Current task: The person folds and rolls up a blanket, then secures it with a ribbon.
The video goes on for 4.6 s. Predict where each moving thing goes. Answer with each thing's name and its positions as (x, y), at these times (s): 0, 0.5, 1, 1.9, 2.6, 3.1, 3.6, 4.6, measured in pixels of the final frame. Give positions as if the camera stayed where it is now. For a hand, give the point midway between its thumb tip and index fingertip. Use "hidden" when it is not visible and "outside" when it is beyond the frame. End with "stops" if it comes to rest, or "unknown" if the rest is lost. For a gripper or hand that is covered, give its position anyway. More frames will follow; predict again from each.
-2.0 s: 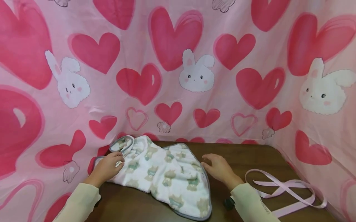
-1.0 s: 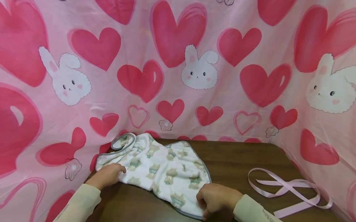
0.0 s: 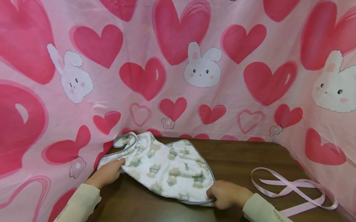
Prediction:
white teddy bear print blanket: (164, 168) (164, 168) (170, 172) (182, 170) (189, 172) (190, 173) (192, 173) (193, 158)
left hand: (121, 171) (124, 174) (129, 182) (126, 191) (125, 185) (123, 179) (114, 172) (115, 131)
right hand: (216, 206) (232, 203) (245, 205) (273, 187) (286, 187) (288, 187) (293, 184) (278, 137)

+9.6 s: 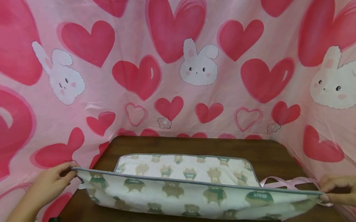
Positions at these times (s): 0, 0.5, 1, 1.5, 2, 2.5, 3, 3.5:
white teddy bear print blanket: (186, 191) (189, 188) (190, 183) (187, 179) stops
left hand: (76, 173) (86, 163) (95, 157) (103, 154) (112, 151) (115, 153) (115, 156) (113, 163)
right hand: (326, 198) (306, 176) (288, 163) (270, 156) (258, 156) (254, 158) (259, 160) (267, 171)

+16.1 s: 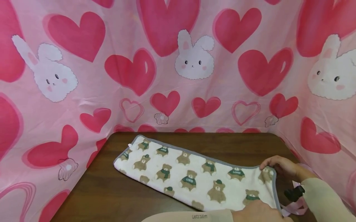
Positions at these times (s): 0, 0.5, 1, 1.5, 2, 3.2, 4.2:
white teddy bear print blanket: (197, 179) (198, 175) (204, 175) (212, 176) (220, 177) (238, 173) (221, 179)
left hand: outside outside (299, 219) (307, 218) (326, 220) outside (227, 159)
right hand: (267, 171) (267, 169) (274, 163) (283, 157) (293, 154) (313, 133) (249, 118)

